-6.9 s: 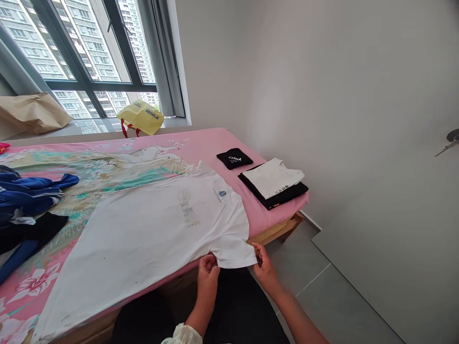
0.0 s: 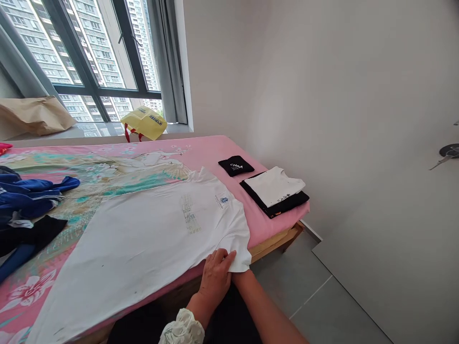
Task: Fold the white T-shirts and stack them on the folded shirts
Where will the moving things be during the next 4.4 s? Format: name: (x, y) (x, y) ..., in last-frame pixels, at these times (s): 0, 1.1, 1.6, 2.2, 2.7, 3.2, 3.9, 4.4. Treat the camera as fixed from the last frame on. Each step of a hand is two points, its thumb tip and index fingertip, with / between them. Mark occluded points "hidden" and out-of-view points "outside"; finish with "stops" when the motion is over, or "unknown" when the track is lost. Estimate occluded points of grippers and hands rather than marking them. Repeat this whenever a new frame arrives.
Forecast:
left hand: (225, 267)/(235, 253) (220, 250)/(216, 235) (218, 250)/(216, 236) (219, 253)/(218, 236) (218, 256)/(219, 237) (221, 257)/(224, 241) (174, 259)/(174, 245) (172, 264)/(166, 248)

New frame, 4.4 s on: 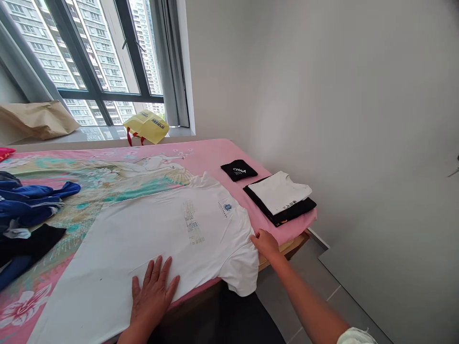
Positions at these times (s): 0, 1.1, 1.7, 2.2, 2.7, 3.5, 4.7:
right hand: (254, 237)/(257, 240) (254, 228)/(254, 232) (251, 224)/(250, 230) (250, 221)/(248, 227) unknown

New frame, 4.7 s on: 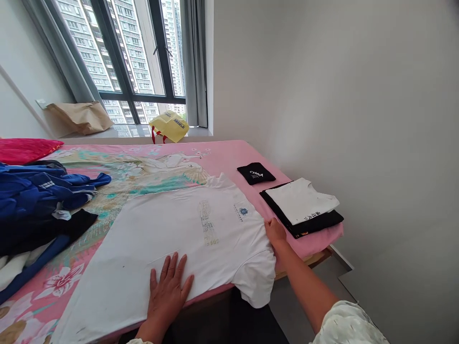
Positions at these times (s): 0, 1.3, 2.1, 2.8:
white T-shirt with blue logo: (178, 237) (177, 241) (177, 242) (178, 221)
left hand: (189, 276)/(184, 257) (102, 337)/(105, 304) outside/(76, 333) unknown
right hand: (267, 220)/(269, 223) (258, 251)/(261, 237) (268, 277)/(264, 276) (248, 194)/(246, 199)

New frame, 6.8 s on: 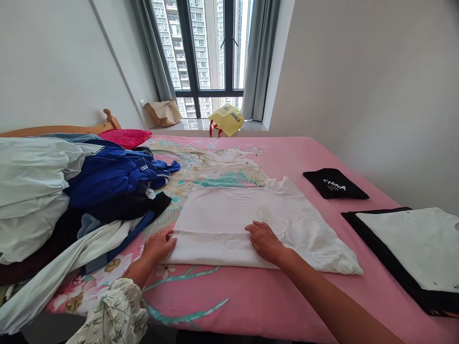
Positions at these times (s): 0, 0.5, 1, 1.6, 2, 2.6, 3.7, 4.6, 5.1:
left hand: (173, 238)/(173, 232) (172, 247)/(168, 251) (199, 247)/(208, 240) (221, 256)/(219, 238) (257, 255)/(263, 249) (282, 254)/(286, 240) (282, 255)/(287, 241) (288, 257)/(295, 242) (286, 232)/(288, 228)
right hand: (254, 237)/(246, 230) (243, 267)/(236, 250) (238, 265)/(231, 252) (253, 273)/(252, 251) (362, 263)/(356, 252) (362, 269)/(359, 257) (356, 248)/(357, 249) (311, 257)/(301, 244) (318, 233)/(307, 226)

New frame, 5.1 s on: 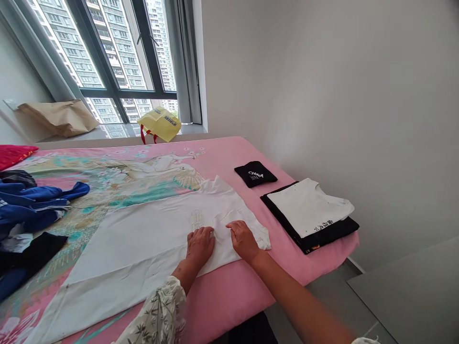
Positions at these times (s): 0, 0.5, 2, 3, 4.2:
left hand: (211, 237)/(213, 232) (208, 237)/(211, 235) (208, 237)/(211, 235) (212, 226)/(214, 230) (207, 229)/(205, 223)
right hand: (234, 229)/(226, 225) (238, 228)/(231, 223) (219, 227)/(220, 230) (222, 222)/(212, 218) (235, 215)/(237, 217)

